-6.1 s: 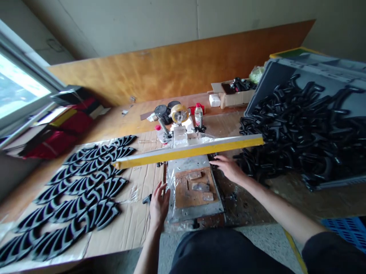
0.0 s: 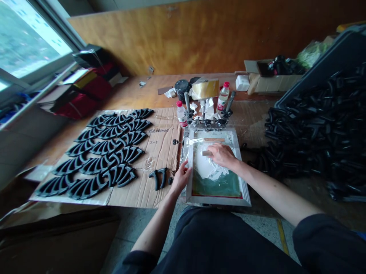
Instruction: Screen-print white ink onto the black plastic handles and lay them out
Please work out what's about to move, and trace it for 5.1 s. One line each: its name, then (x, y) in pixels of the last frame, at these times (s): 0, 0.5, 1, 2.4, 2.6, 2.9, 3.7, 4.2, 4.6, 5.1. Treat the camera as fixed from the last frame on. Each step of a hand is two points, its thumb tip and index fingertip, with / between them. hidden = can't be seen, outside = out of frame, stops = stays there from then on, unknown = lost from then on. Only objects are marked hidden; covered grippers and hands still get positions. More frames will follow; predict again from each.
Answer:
screen-printing frame with yellow edge: (215, 167) (215, 167) (218, 168) (244, 128) (244, 128) (244, 122) (222, 167) stops
small ink-covered squeegee: (208, 154) (208, 167) (208, 112) (208, 112) (208, 112) (208, 112) (210, 148) (207, 159) (206, 156) (206, 156)
right hand: (210, 156)/(209, 155) (216, 166)/(209, 167) (214, 140)/(211, 128) (231, 159)/(229, 161) (237, 155)/(236, 157) (254, 135)/(253, 136) (210, 150)/(211, 146) (211, 161)/(213, 158) (211, 158)/(212, 155) (210, 158)/(211, 154)

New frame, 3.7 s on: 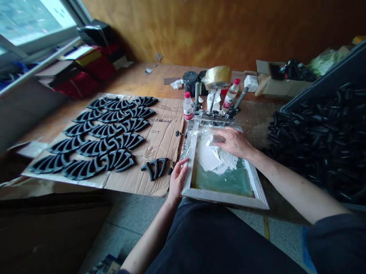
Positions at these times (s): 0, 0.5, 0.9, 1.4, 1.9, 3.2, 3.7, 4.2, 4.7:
screen-printing frame with yellow edge: (222, 164) (222, 163) (223, 162) (223, 163) (223, 164) (224, 164) (224, 163) (236, 151) (221, 164)
small ink-covered squeegee: (217, 141) (215, 151) (214, 148) (214, 147) (204, 135) (203, 133) (210, 129) (243, 112) (232, 130)
left hand: (187, 165)/(188, 161) (187, 166)/(188, 161) (187, 165)/(188, 160) (187, 165)/(188, 160) (187, 165)/(189, 161) (186, 165)/(188, 160) (187, 165)/(189, 161) (184, 137)/(193, 139) (188, 157)/(190, 160)
right hand: (215, 143)/(217, 140) (215, 154)/(218, 151) (215, 152)/(218, 149) (215, 151)/(217, 147) (204, 139)/(208, 136) (204, 131)/(204, 119) (213, 127)/(214, 113) (239, 113)/(245, 106) (226, 135)/(226, 126)

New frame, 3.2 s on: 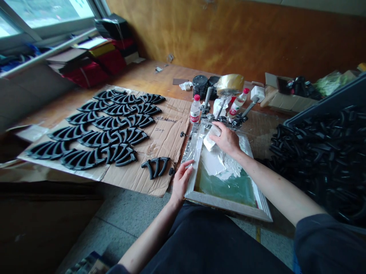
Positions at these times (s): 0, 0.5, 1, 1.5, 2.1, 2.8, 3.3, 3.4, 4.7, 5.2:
screen-printing frame with yellow edge: (225, 170) (226, 169) (253, 160) (238, 171) (277, 139) (284, 136) (227, 171) (225, 170) (222, 168) (266, 148)
small ink-covered squeegee: (212, 137) (221, 134) (259, 122) (244, 138) (255, 120) (255, 120) (239, 142) (236, 144) (219, 167) (229, 110)
black plastic handle: hidden hidden hidden hidden (263, 178) (223, 166) hidden hidden hidden (229, 165)
left hand: (192, 167)/(193, 163) (192, 168)/(193, 163) (196, 139)/(204, 143) (196, 159)/(196, 163) (205, 125)/(208, 127) (205, 120)/(209, 122) (197, 168)/(191, 159) (196, 168)/(192, 159) (196, 168)/(192, 163) (197, 128)/(205, 128)
right hand: (212, 136)/(213, 124) (222, 133)/(224, 119) (251, 122)/(257, 116) (234, 142)/(234, 133) (260, 181)/(253, 179) (212, 163)/(212, 163) (232, 146)/(236, 136) (226, 149)/(227, 141) (216, 165)/(214, 164) (262, 132)/(259, 133)

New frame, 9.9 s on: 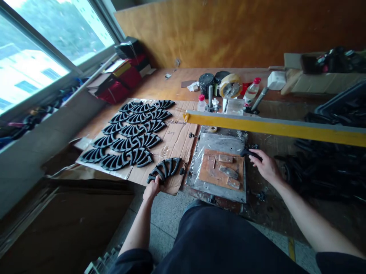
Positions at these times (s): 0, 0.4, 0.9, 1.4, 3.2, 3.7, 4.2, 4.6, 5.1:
screen-printing frame with yellow edge: (263, 126) (263, 126) (263, 126) (263, 126) (263, 126) (255, 136) (228, 167) stops
small ink-covered squeegee: (234, 107) (234, 107) (234, 107) (234, 107) (234, 107) (234, 107) (234, 107) (222, 168) (226, 174)
black plastic handle: (177, 165) (176, 165) (175, 164) (187, 157) (189, 105) stops
black plastic handle: (170, 167) (169, 166) (168, 165) (178, 155) (184, 105) stops
black plastic handle: (165, 169) (163, 168) (160, 166) (168, 154) (179, 106) stops
black plastic handle: (159, 173) (156, 172) (152, 171) (154, 155) (175, 106) stops
black plastic handle: (153, 179) (152, 178) (149, 177) (152, 158) (170, 107) stops
black plastic handle: (252, 155) (225, 163) (221, 164) (218, 164) hidden (227, 163) hidden hidden hidden
left hand: (159, 175)/(160, 184) (177, 174)/(169, 170) (175, 172)/(169, 169) (180, 168)/(177, 159) (188, 133)/(187, 130) (198, 117)/(206, 117) (205, 161)/(200, 153) (203, 161)/(202, 156) (204, 161)/(202, 157)
right hand: (251, 156)/(249, 151) (226, 165)/(223, 162) (223, 165)/(220, 165) (187, 172)/(180, 170) (180, 166)/(181, 165) (224, 183)/(218, 174) (236, 147)/(237, 133) (230, 169)/(224, 171) (230, 173)/(223, 174)

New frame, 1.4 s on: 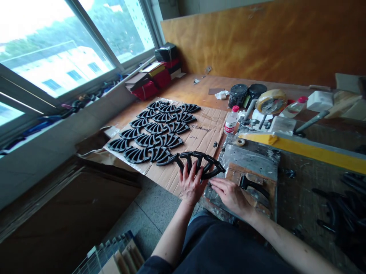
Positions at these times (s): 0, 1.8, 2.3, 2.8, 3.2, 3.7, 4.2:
screen-printing frame with yellow edge: (297, 148) (297, 148) (296, 162) (251, 187) (250, 187) (252, 189) (275, 185)
small ink-covered squeegee: (282, 126) (282, 126) (282, 126) (282, 126) (259, 192) (261, 200) (269, 141)
black plastic handle: (216, 169) (216, 113) stops
black plastic handle: (207, 165) (211, 112) stops
black plastic handle: (198, 162) (206, 112) stops
black plastic handle: (188, 161) (201, 112) stops
black plastic handle: (178, 162) (197, 112) stops
black plastic handle: (253, 186) hidden (264, 188) hidden hidden hidden hidden
left hand: (204, 178)/(202, 168) (212, 142)/(210, 137) (246, 133)/(251, 133) (233, 177)/(226, 166) (229, 176)/(226, 170) (230, 177)/(226, 170) (240, 155)/(243, 156)
right hand: (214, 186)/(207, 181) (204, 176)/(203, 174) (255, 208)/(248, 196) (274, 170)/(279, 155) (264, 195)/(255, 194) (264, 199)/(254, 197) (335, 154)/(325, 150)

